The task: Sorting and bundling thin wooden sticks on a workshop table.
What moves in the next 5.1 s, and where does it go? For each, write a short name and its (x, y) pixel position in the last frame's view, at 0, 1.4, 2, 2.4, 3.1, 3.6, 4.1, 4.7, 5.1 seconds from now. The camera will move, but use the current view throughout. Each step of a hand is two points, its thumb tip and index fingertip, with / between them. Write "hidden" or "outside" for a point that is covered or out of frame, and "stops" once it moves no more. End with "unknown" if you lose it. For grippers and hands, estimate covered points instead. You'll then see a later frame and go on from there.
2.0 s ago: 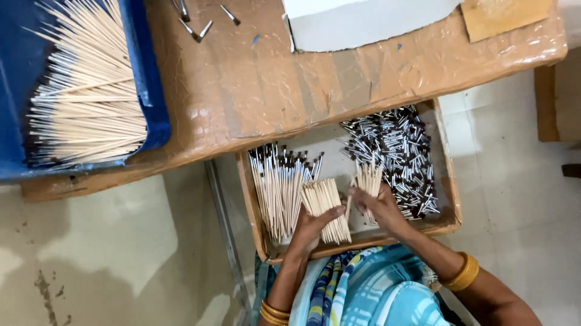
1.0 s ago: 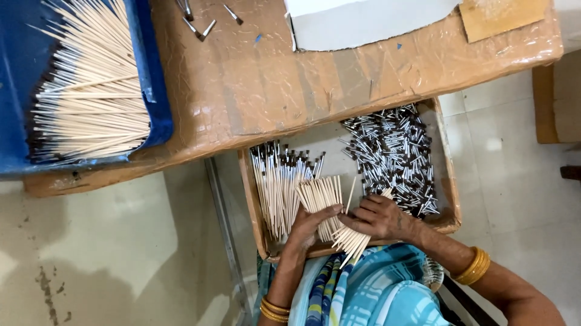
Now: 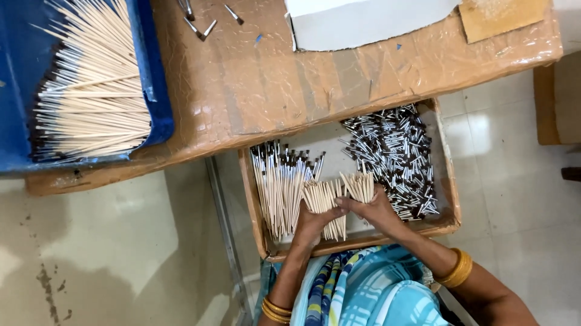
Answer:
fanned bundle of thin wooden sticks: (361, 193) (363, 192) (363, 197) (357, 230) (368, 192) (361, 198) (384, 194) (361, 229) (358, 228)
right hand: (340, 203)/(345, 202) (355, 198)/(350, 199) (349, 203)/(351, 207) (361, 236)/(339, 221) (354, 192)/(350, 194) (343, 204)/(345, 199) (376, 197)/(369, 188) (361, 228)/(340, 217) (357, 228)/(346, 221)

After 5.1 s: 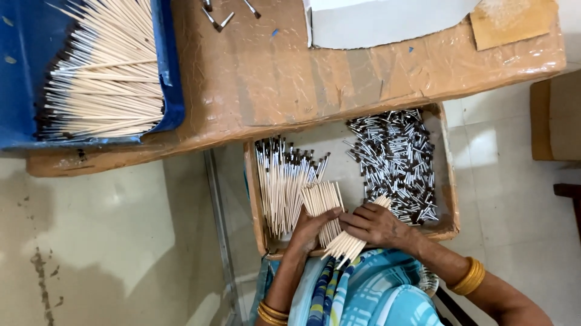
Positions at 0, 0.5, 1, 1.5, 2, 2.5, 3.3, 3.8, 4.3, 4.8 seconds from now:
fanned bundle of thin wooden sticks: (357, 231) (373, 211) (369, 200) (361, 199) (360, 197) (359, 197) (377, 200) (377, 194) (366, 201) (365, 218)
left hand: (337, 212)/(333, 200) (336, 209)/(333, 199) (339, 211)/(317, 197) (341, 212)/(336, 200) (342, 212)/(336, 198) (344, 212)/(337, 199) (341, 211)/(337, 201) (337, 207)/(306, 203) (340, 211)/(334, 199) (341, 210)/(319, 197)
right hand: (355, 231)/(346, 222) (359, 210)/(364, 198) (355, 207)/(351, 203) (345, 205)/(347, 203) (344, 204)/(345, 198) (345, 202)/(346, 197) (363, 205)/(364, 206) (365, 203)/(364, 194) (354, 205)/(361, 193) (352, 227)/(353, 205)

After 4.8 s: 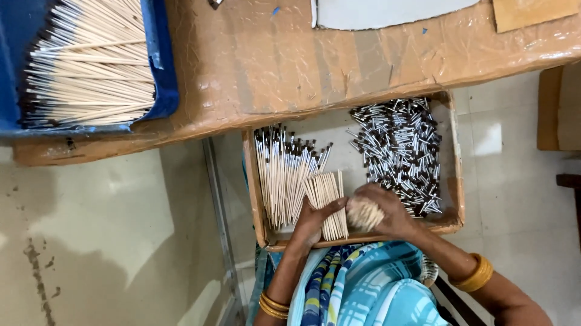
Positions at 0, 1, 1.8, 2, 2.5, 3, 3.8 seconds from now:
fanned bundle of thin wooden sticks: (366, 212) (363, 222) (362, 222) (362, 222) (359, 222) (361, 220) (368, 193)
left hand: (342, 203)/(319, 189) (339, 207)/(337, 191) (335, 211)/(332, 189) (334, 213)/(331, 195) (334, 214)/(333, 194) (336, 213)/(337, 196) (333, 206)/(331, 188)
right hand: (353, 220)/(354, 198) (360, 219)/(350, 211) (359, 223)/(348, 209) (359, 224)/(350, 211) (358, 224)/(343, 207) (355, 215)/(344, 206) (356, 197)/(354, 182)

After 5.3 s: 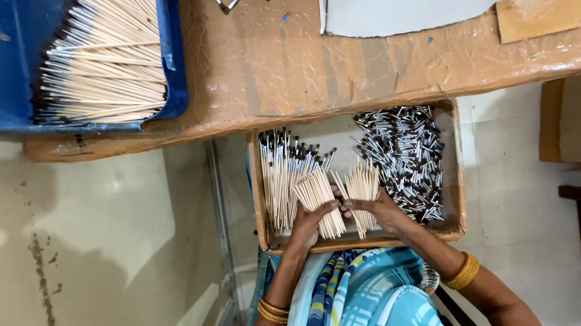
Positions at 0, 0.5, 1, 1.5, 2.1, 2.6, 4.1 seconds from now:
fanned bundle of thin wooden sticks: (362, 197) (359, 196) (358, 197) (371, 193) (363, 192) (370, 188) (376, 201)
left hand: (333, 203)/(330, 188) (338, 206)/(337, 190) (335, 205)/(333, 190) (336, 207)/(333, 189) (344, 209)/(339, 196) (338, 206)/(333, 194) (337, 204)/(315, 194)
right hand: (348, 202)/(342, 190) (346, 202)/(343, 188) (348, 201)/(346, 189) (359, 201)/(356, 193) (345, 198)/(346, 185) (357, 192)/(356, 188) (366, 212)/(364, 206)

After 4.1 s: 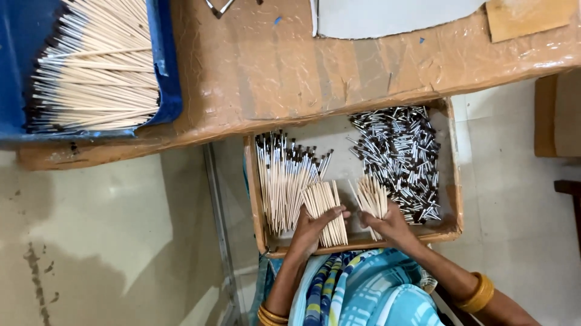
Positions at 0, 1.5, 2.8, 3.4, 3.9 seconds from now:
fanned bundle of thin wooden sticks: (373, 206) (357, 231) (382, 201) (359, 233) (363, 233)
left hand: (335, 210)/(313, 200) (336, 210)/(333, 202) (340, 210)/(340, 202) (339, 209)/(336, 199) (336, 209)/(334, 199)
right hand: (363, 217)/(362, 211) (356, 231)/(340, 221) (368, 207)/(366, 199) (357, 233)/(346, 218) (353, 231)/(346, 221)

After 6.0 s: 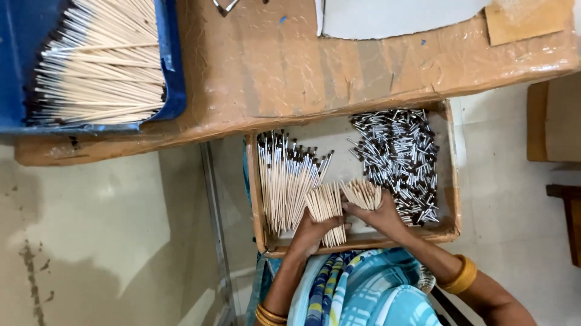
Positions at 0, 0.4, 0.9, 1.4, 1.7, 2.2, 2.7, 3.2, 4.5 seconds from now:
flat bundle of thin wooden sticks: (328, 214) (328, 211) (291, 176) (304, 189) (315, 200) (315, 200) (319, 199) (322, 199) (325, 200)
fanned bundle of thin wooden sticks: (364, 197) (363, 190) (380, 179) (366, 189) (373, 193) (379, 192) (357, 229) (364, 192) (351, 214)
left hand: (342, 220)/(341, 195) (343, 215)/(340, 194) (294, 193)/(292, 171) unknown
right hand: (349, 207)/(349, 196) (347, 199)/(349, 185) (372, 200)/(371, 175) (362, 205)/(367, 179) (360, 204)/(358, 192) (360, 198)/(364, 188) (343, 224)/(342, 210) (347, 197)/(349, 183) (353, 218)/(337, 202)

